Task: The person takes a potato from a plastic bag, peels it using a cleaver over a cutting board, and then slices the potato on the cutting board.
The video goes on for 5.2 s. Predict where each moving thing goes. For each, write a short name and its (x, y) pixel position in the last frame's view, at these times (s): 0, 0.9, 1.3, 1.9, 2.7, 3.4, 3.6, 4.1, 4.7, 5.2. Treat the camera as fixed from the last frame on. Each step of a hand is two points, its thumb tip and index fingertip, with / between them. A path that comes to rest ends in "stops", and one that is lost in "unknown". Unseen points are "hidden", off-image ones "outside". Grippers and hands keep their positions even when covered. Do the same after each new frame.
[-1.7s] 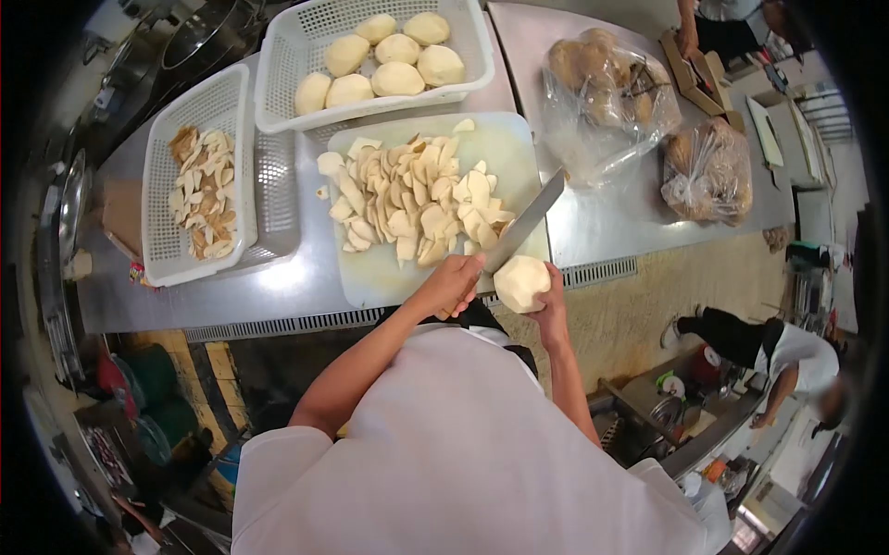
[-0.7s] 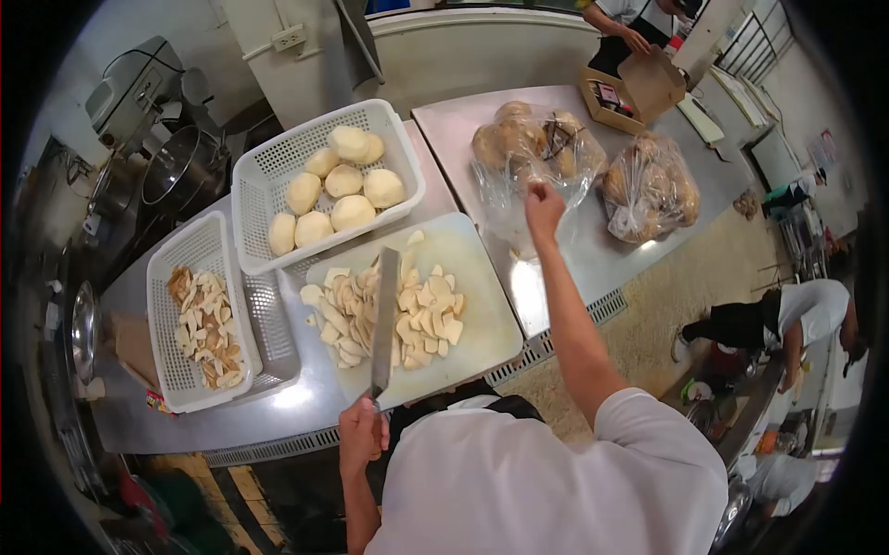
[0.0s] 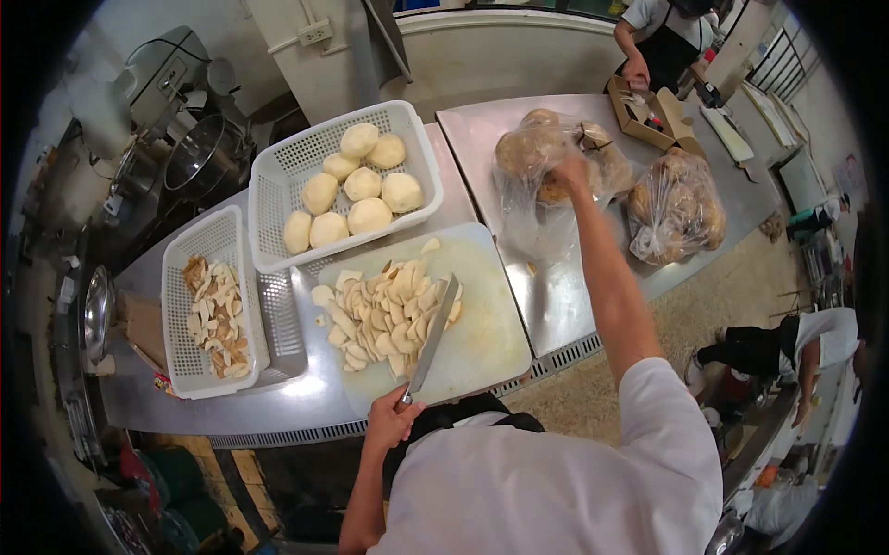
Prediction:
steel cleaver: (433, 337) (435, 338) (457, 374) (470, 342) (462, 318) (474, 352) (475, 327) (464, 374) (476, 334) (466, 379)
round potato: hidden (472, 346) (477, 345) (486, 355) (492, 351) (497, 349) (496, 347) (497, 346) (499, 346) (503, 342)
loose clear plastic bag of potatoes: (558, 173) (545, 187) stops
left hand: (426, 406)/(420, 387) (418, 397)/(416, 380) (419, 431)/(413, 413) (437, 395)/(435, 387) (440, 360)/(435, 391) (441, 402)/(440, 404) (447, 376)/(442, 404) (420, 428)/(422, 416) (447, 381)/(441, 405) (420, 433)/(422, 432)
right hand: (536, 157)/(556, 138) (477, 365)/(485, 323) (481, 369)/(489, 336) (486, 369)/(499, 332) (494, 376)/(503, 336) (508, 365)/(511, 327) (511, 366)/(511, 326) (527, 329)/(524, 322) stops

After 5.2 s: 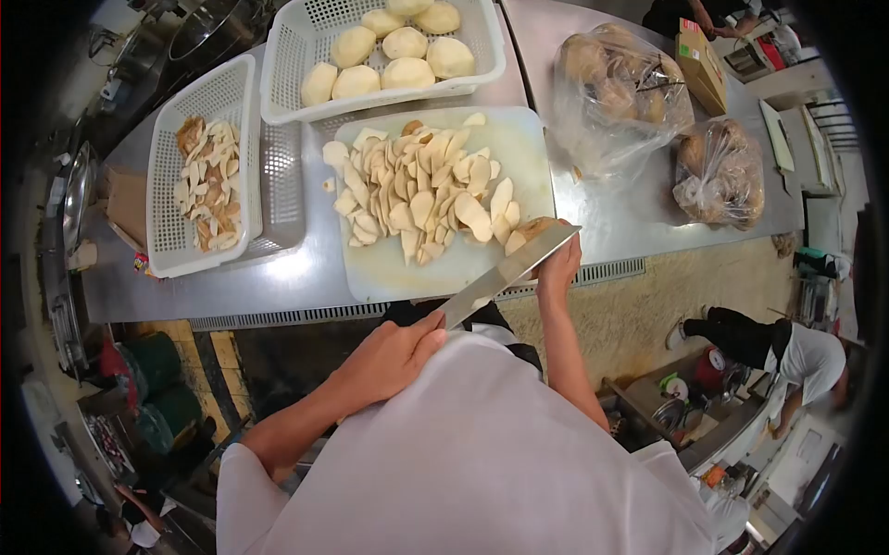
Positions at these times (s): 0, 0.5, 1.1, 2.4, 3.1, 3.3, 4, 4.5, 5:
steel cleaver: (506, 273) (529, 237) (517, 253) (497, 221) (527, 252) (538, 224) (506, 214) (516, 276) (533, 229)
round potato: (536, 243) (537, 243) (535, 256) (534, 252) (531, 254) (530, 257) (548, 256) (537, 252) (537, 254)
left hand: (440, 332)/(438, 330) (482, 293)/(484, 301) (462, 301)/(453, 310) (453, 264)/(443, 293) (477, 297)/(472, 288) (495, 269)/(490, 274) (467, 248)/(455, 280) (463, 330)/(452, 311) (484, 281)/(467, 305)
right hand: (569, 229)/(557, 223) (565, 226)/(559, 219) (570, 238)/(559, 233) (525, 269)/(557, 240) (517, 277)/(547, 238) (517, 277)/(548, 236) (539, 270)/(560, 240) (539, 279)/(548, 242) (546, 275)/(558, 238)

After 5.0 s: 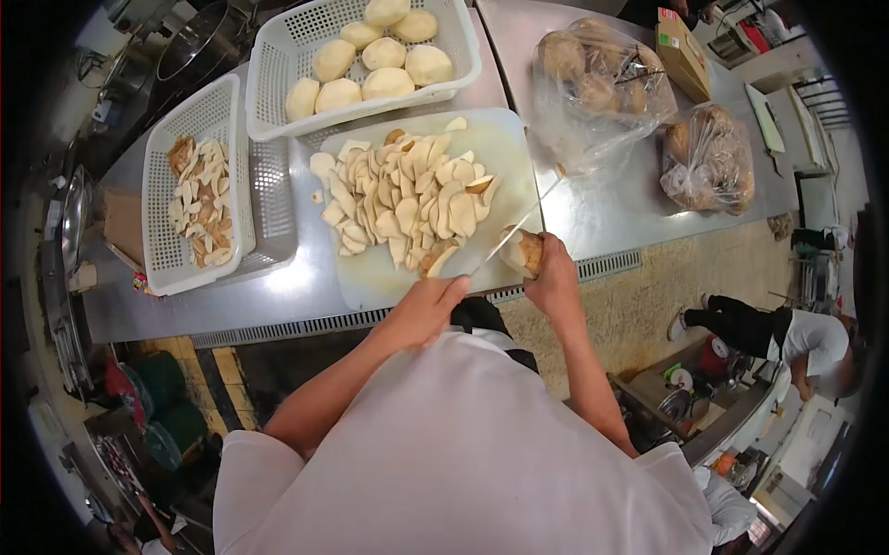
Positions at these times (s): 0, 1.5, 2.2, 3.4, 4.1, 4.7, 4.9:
steel cleaver: (515, 228) (523, 208) (513, 259) (532, 253) (521, 254) (528, 220) (518, 236)
round potato: (524, 253) (529, 252) (532, 253) (544, 254) (538, 254) (529, 252) (533, 260)
left hand: (468, 282)/(454, 307) (486, 248)/(480, 276) (458, 307)/(459, 290) (481, 305)/(480, 281) (470, 301)/(473, 281) (493, 260)/(478, 290) (477, 278)/(469, 307)
right hand: (534, 273)/(543, 236) (526, 268)/(541, 230) (558, 245)/(552, 235) (561, 238)/(553, 232) (557, 239)/(546, 235) (559, 241)/(549, 231) (571, 256)/(557, 246)

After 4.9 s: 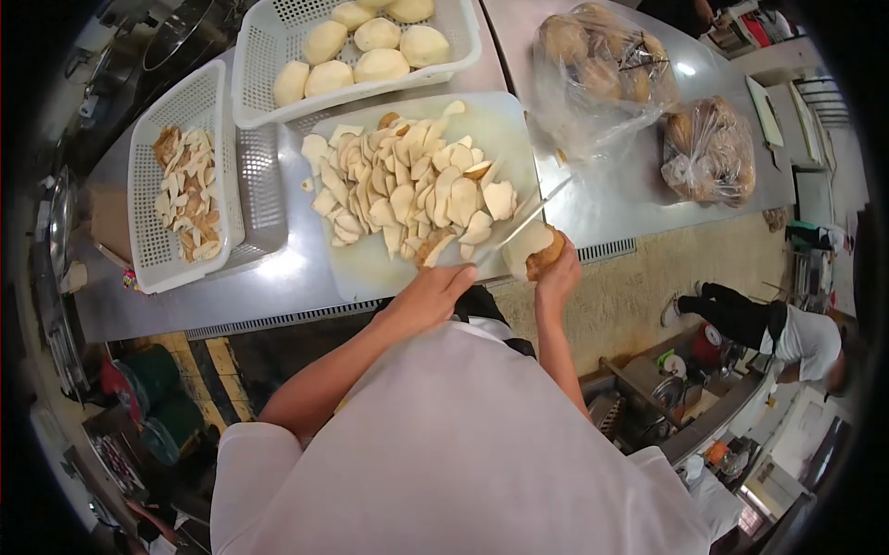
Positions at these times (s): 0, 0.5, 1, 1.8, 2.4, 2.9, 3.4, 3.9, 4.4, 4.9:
steel cleaver: (520, 226) (510, 200) (525, 250) (475, 212) (501, 248) (530, 218) (510, 221) (514, 210) (534, 224) (515, 205)
round potato: (533, 250) (535, 257) (533, 245) (526, 234) (520, 238) (519, 243) (518, 238) (530, 244) (524, 246) (519, 245)
left hand: (477, 270)/(468, 300) (470, 237)/(459, 266) (463, 302)/(458, 279) (435, 258)/(427, 289) (436, 306)/(437, 277) (492, 271)/(488, 245) (458, 275)/(465, 279) (467, 255)/(466, 280) (489, 275)/(483, 254) (476, 244)/(471, 274)
right hand: (572, 247)/(558, 235) (566, 249)/(559, 237) (523, 266)/(548, 229) (525, 253)/(554, 219) (512, 250)/(533, 223) (511, 244)/(533, 215) (517, 250)/(535, 222) (534, 259)/(547, 225) (521, 259)/(542, 226) (523, 270)/(540, 225)

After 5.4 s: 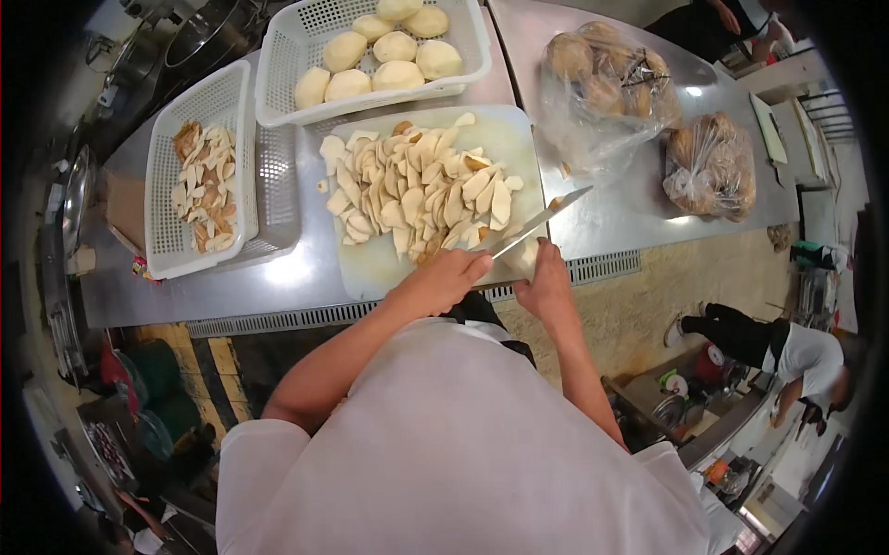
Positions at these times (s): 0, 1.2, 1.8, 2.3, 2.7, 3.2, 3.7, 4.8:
steel cleaver: (535, 223) (504, 264) (516, 218) (516, 263) (526, 221) (517, 245) (544, 231) (512, 272)
round potato: (521, 255) (535, 253) (536, 242) (527, 262) (530, 268) (539, 251) stops
left hand: (488, 262)/(486, 270) (449, 310)/(445, 302) (473, 251)/(461, 283) (462, 305)/(456, 305) (487, 256)/(474, 283) (460, 292)/(458, 284) (496, 273)/(487, 275) (448, 320)/(438, 310)
right hand: (526, 278)/(543, 239) (531, 266)/(554, 237) (532, 263)/(553, 232) (517, 280)/(552, 246) (520, 282)/(552, 253) (547, 272)/(558, 237) (548, 268)/(553, 241) (563, 250)/(559, 247)

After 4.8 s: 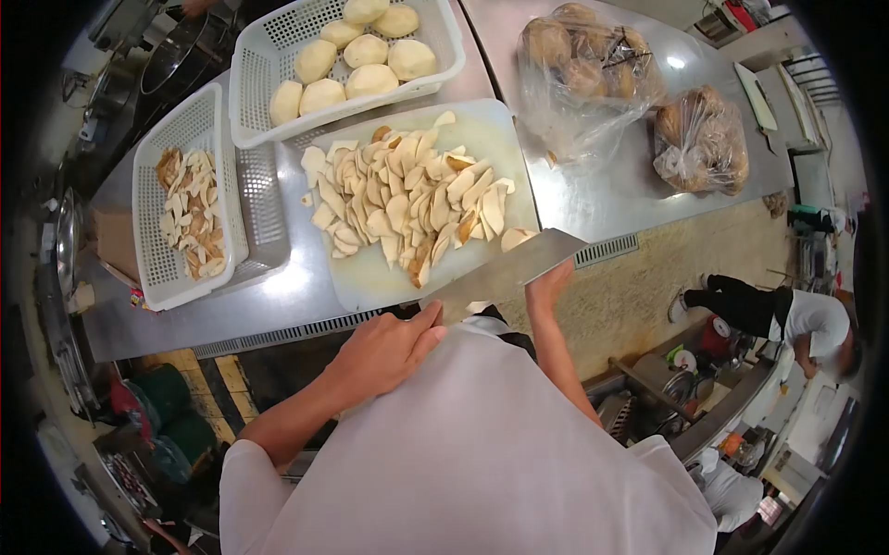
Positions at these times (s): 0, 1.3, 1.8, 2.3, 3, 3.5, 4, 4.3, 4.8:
steel cleaver: (503, 275) (517, 230) (523, 222) (360, 193) (333, 247) (341, 227) (347, 231) (353, 224) (311, 238)
round potato: (525, 250) (531, 269) (531, 271) (475, 125) (375, 31) stops
pile of potato peel slices: (403, 196) (403, 196) (403, 196) (403, 196) (398, 203) (405, 203) (412, 195) (417, 191) (381, 197)
left hand: (442, 331)/(432, 319) (471, 273)/(459, 303) (484, 260)/(473, 293) (344, 275)/(359, 302) (345, 301)/(342, 287) (353, 294)/(351, 286) (377, 282)/(377, 281) (381, 281)/(380, 274) (352, 298)/(351, 289)
right hand: (555, 243)/(552, 239) (565, 269)/(558, 258) (560, 266)/(557, 258) (488, 119)/(492, 107) (384, 195)/(385, 150) (399, 203)/(397, 159) (389, 213)/(391, 168) (368, 214)/(377, 166) (310, 227)/(310, 178)

